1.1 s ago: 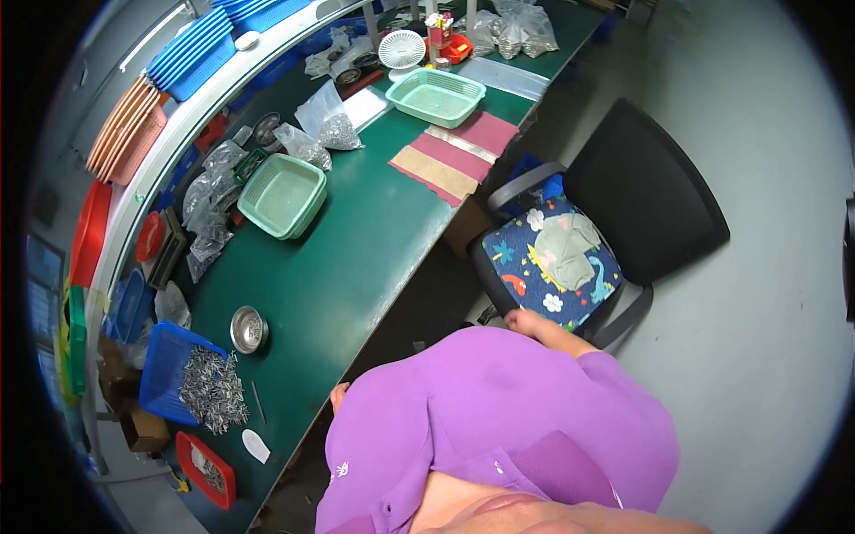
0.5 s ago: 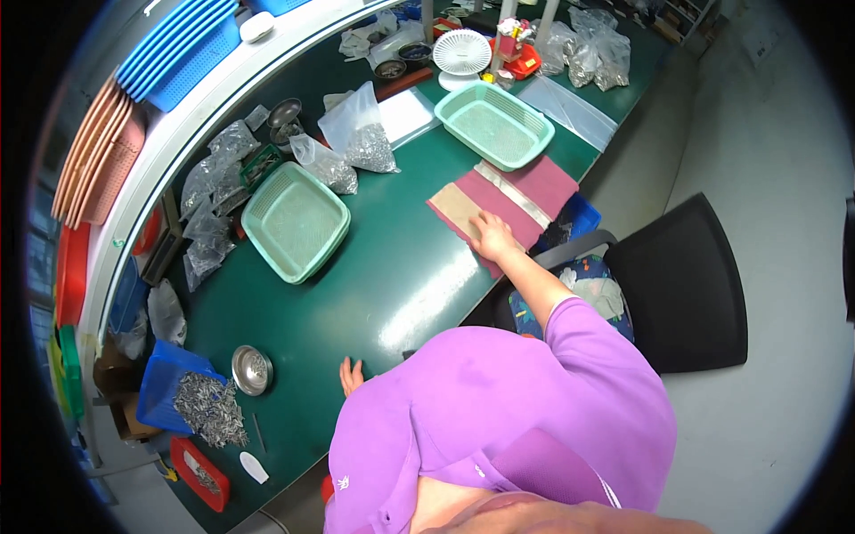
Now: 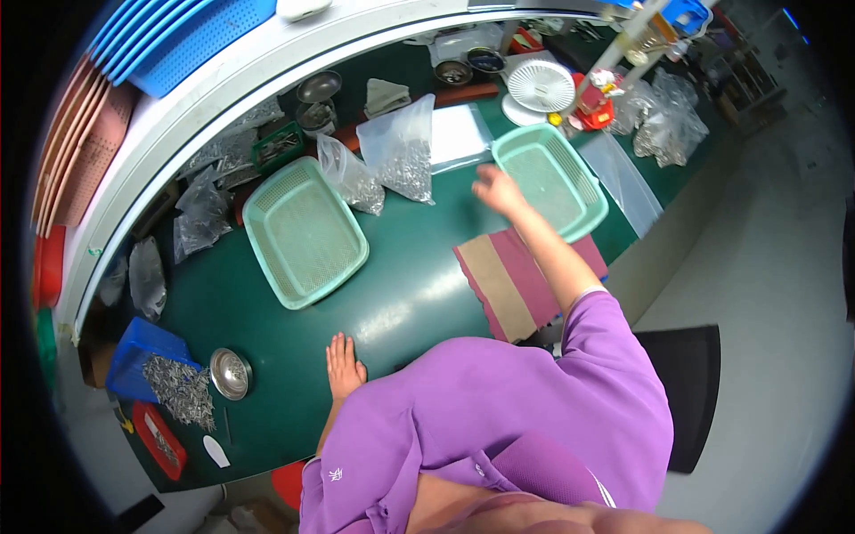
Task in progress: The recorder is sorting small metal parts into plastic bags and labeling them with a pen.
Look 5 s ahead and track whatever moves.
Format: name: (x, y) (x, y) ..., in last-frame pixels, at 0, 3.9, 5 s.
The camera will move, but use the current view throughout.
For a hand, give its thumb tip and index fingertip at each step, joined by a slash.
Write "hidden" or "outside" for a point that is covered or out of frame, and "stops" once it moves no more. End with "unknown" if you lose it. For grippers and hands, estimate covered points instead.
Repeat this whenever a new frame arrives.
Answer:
clear zip bag of small metal parts (larger): (402, 156) (402, 156) (406, 187)
left hand: (356, 363)/(348, 339) (354, 355)/(338, 335) (356, 343)/(338, 327)
right hand: (473, 186)/(480, 169) outside (390, 219)/(400, 209)

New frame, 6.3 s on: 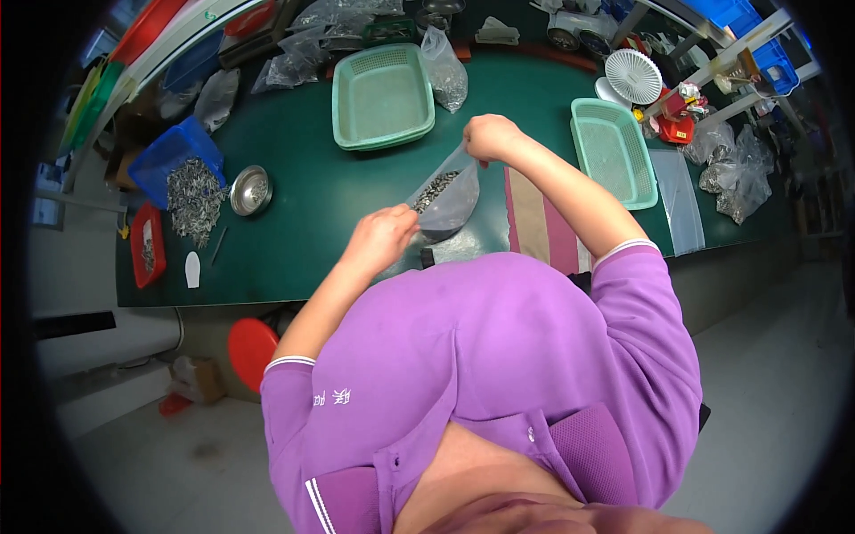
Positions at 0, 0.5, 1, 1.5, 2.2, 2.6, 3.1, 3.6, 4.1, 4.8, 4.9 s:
clear zip bag of small metal parts (larger): (445, 198) (425, 209) (429, 221) (429, 222) (431, 223) (437, 242) stops
left hand: (418, 230)/(409, 227) (382, 228)/(374, 222) (397, 227)/(373, 225) (395, 228)/(374, 228) (409, 227)/(404, 225) (398, 249)/(408, 258) (398, 254)/(404, 254) (392, 247)/(398, 251) (396, 254)/(400, 257) (392, 252)/(394, 247) (391, 249)/(393, 245)
right hand: (477, 148)/(477, 155) (468, 207)/(463, 188) (474, 211)/(476, 203) (460, 227)/(447, 201) (452, 221)/(450, 207) (469, 233)/(464, 236) (480, 224)/(477, 226) (468, 221)/(465, 227) (467, 223)/(466, 231) (472, 223)/(465, 219) (471, 221)/(466, 217)

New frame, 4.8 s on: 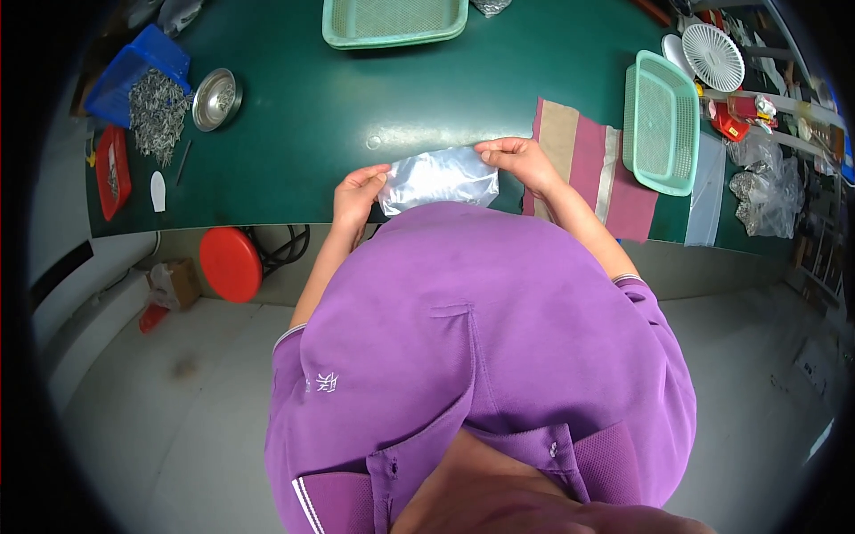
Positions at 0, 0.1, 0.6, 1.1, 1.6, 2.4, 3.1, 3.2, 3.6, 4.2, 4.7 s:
left hand: (383, 174)/(386, 167) (382, 172)/(386, 164) (380, 181)/(381, 170) (376, 177)/(372, 176) (378, 172)/(378, 170) (374, 176)/(380, 173) (372, 189)/(383, 177) (373, 190)/(384, 178) (380, 185)/(384, 177) (389, 181)/(387, 184) (429, 178)/(434, 160)
right hand: (485, 156)/(477, 149) (485, 154)/(479, 147) (487, 159)/(483, 149) (490, 158)/(490, 154) (490, 151)/(485, 149) (488, 161)/(489, 155) (489, 158)/(491, 160) (489, 158)/(491, 160) (499, 161)/(498, 164) (493, 160)/(495, 168) (492, 163)/(490, 169)

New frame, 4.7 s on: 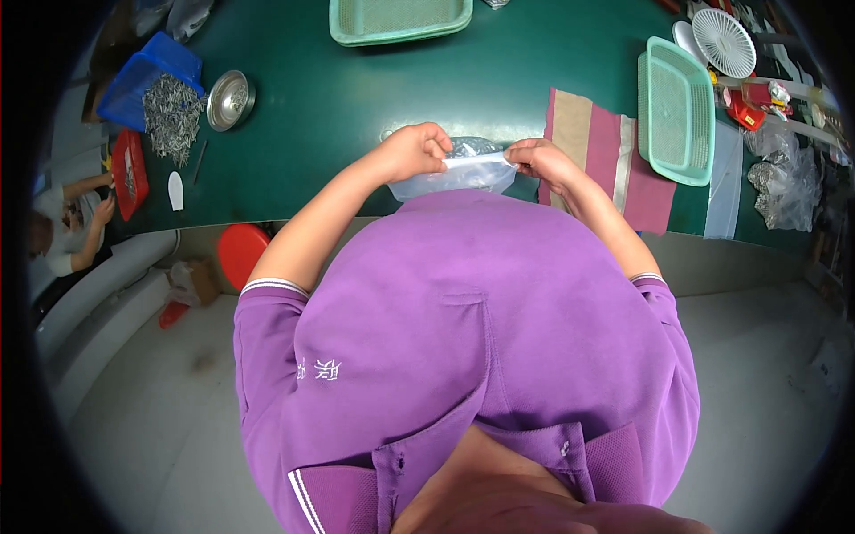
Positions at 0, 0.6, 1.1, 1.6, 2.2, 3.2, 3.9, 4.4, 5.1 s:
white stapler: hidden outside outside outside outside (553, 38) (499, 98) (488, 102) (488, 99)
left hand: (442, 169)/(447, 152) (436, 166)/(434, 146) (412, 173)/(418, 163) (447, 161)/(446, 160) (438, 183)/(438, 185) (447, 158)/(450, 157) (456, 152)/(459, 153) unknown
right hand: (505, 154)/(504, 160) (470, 160)/(474, 161) (465, 157)/(466, 154) (499, 148)/(500, 149) outside (536, 37)/(548, 31) (484, 90)/(499, 88) (475, 96)/(489, 92) (473, 92)/(489, 91)

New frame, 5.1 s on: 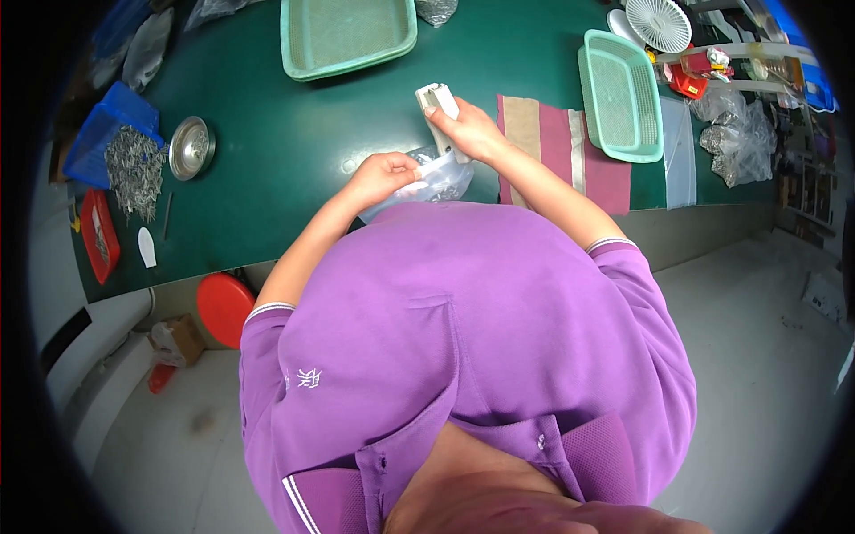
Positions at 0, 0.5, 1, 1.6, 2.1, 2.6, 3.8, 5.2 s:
clear zip bag of small metal parts (larger): (433, 179) (433, 184) (432, 184) (424, 187) (422, 187) (423, 177) (418, 176) (431, 126)
white stapler: (441, 116) (417, 125) (414, 126) (382, 141) (380, 135) (351, 152) (505, 99) (524, 125)
left hand: (419, 174)/(421, 175) (421, 173)/(419, 173) (416, 177)/(413, 176) (397, 184)/(381, 167) (392, 180)/(377, 166) (367, 193)/(357, 187) (370, 197)/(367, 194) (428, 141)/(418, 105)
right hand: (425, 112)/(439, 108) (402, 124)/(426, 124) (401, 122)/(420, 120) (368, 141)/(396, 139) (364, 135)/(390, 135) (336, 152)/(366, 148) (494, 103)/(510, 83) (434, 138)/(435, 103)

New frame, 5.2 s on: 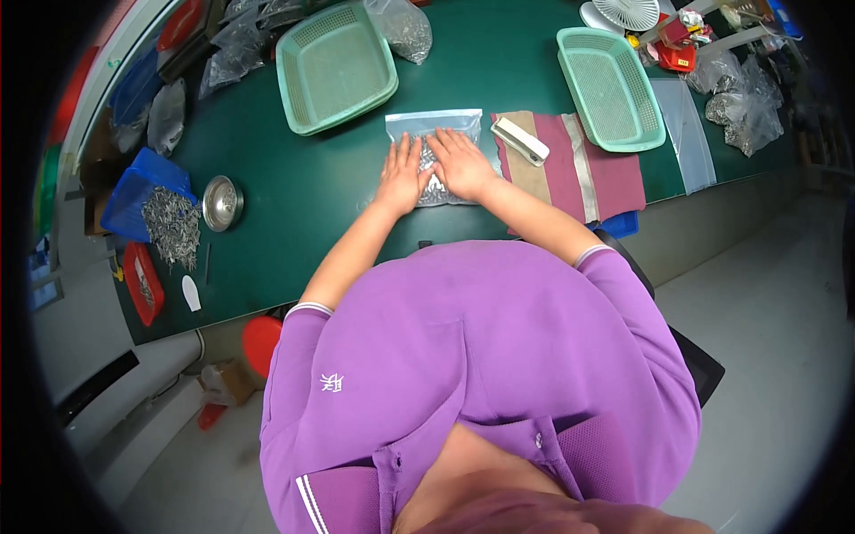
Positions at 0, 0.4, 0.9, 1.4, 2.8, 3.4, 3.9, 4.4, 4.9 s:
clear zip bag of small metal parts (larger): (433, 159) (433, 149) (431, 142) stops
clear bag of small metal parts (smaller): (402, 28) (402, 28) (402, 28) (393, 15) (520, 191) (493, 162) (499, 179) (504, 195) (508, 210)
left hand: (433, 173)/(417, 141) (430, 193)/(417, 156) (446, 173)/(423, 139) (453, 161)/(437, 130) (487, 194)/(485, 185) (422, 211)/(417, 199) (437, 240)/(424, 215) (421, 205)/(409, 187) (459, 202)/(438, 177)
right hand: (437, 169)/(431, 137) (444, 187)/(434, 152) (452, 152)/(446, 132) (384, 41)/(389, 27) (555, 191)/(572, 180) (500, 234)/(498, 228) (461, 226)/(455, 220) (468, 233)/(466, 229) (525, 197)/(530, 195)

